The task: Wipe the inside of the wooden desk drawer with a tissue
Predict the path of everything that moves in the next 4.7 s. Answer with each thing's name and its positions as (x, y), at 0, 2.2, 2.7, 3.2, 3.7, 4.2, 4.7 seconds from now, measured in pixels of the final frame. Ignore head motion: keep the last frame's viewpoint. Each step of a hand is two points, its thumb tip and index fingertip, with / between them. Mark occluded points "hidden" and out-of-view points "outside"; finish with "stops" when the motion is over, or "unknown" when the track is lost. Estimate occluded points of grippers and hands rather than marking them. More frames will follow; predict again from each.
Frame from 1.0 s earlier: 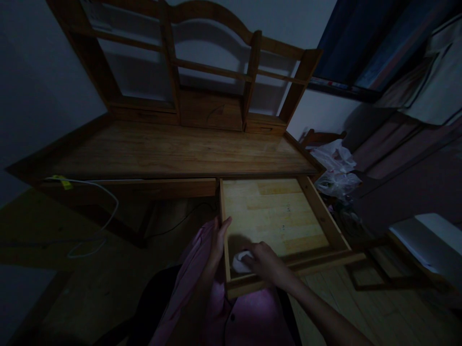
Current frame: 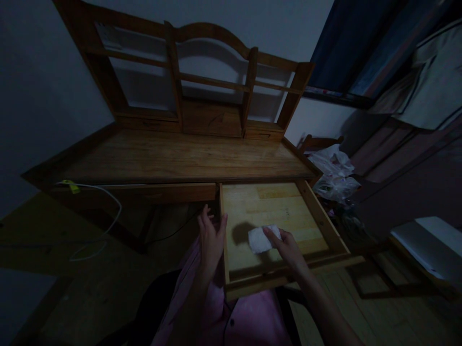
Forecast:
white tissue: (263, 238) (268, 232) (264, 235) (211, 198) (219, 224) (225, 191) (227, 199)
right hand: (266, 228)/(264, 238) (275, 225)/(267, 231) (278, 226)/(269, 235) (279, 223)/(270, 232) (275, 223)/(265, 236) (271, 224)/(263, 238) (271, 225)/(262, 239)

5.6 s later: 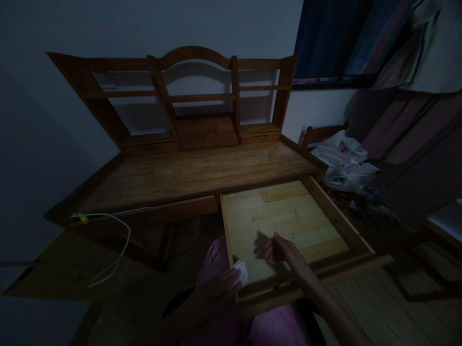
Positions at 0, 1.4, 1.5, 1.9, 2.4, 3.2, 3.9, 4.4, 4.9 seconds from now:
white tissue: (240, 273) hidden hidden (231, 230) (236, 261) (230, 229) hidden hidden (221, 237)
left hand: (226, 302)/(244, 289) (228, 218)/(229, 221) (229, 222)/(229, 224) (233, 245)/(231, 246) (239, 289)/(245, 286) (233, 245)/(235, 244) (244, 299)/(251, 293) unknown

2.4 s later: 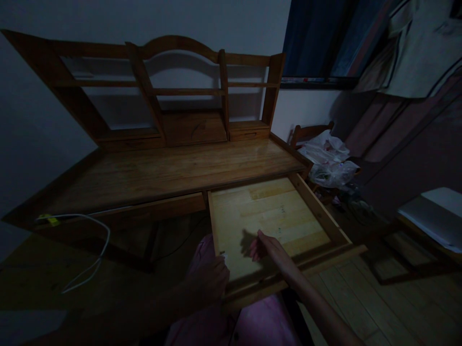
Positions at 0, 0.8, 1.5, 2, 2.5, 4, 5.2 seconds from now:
white tissue: (223, 258) (218, 227) hidden hidden (208, 234) (206, 242) (194, 234)
left hand: (225, 285)/(231, 282) (220, 242)/(222, 241) (230, 294)/(237, 289) unknown

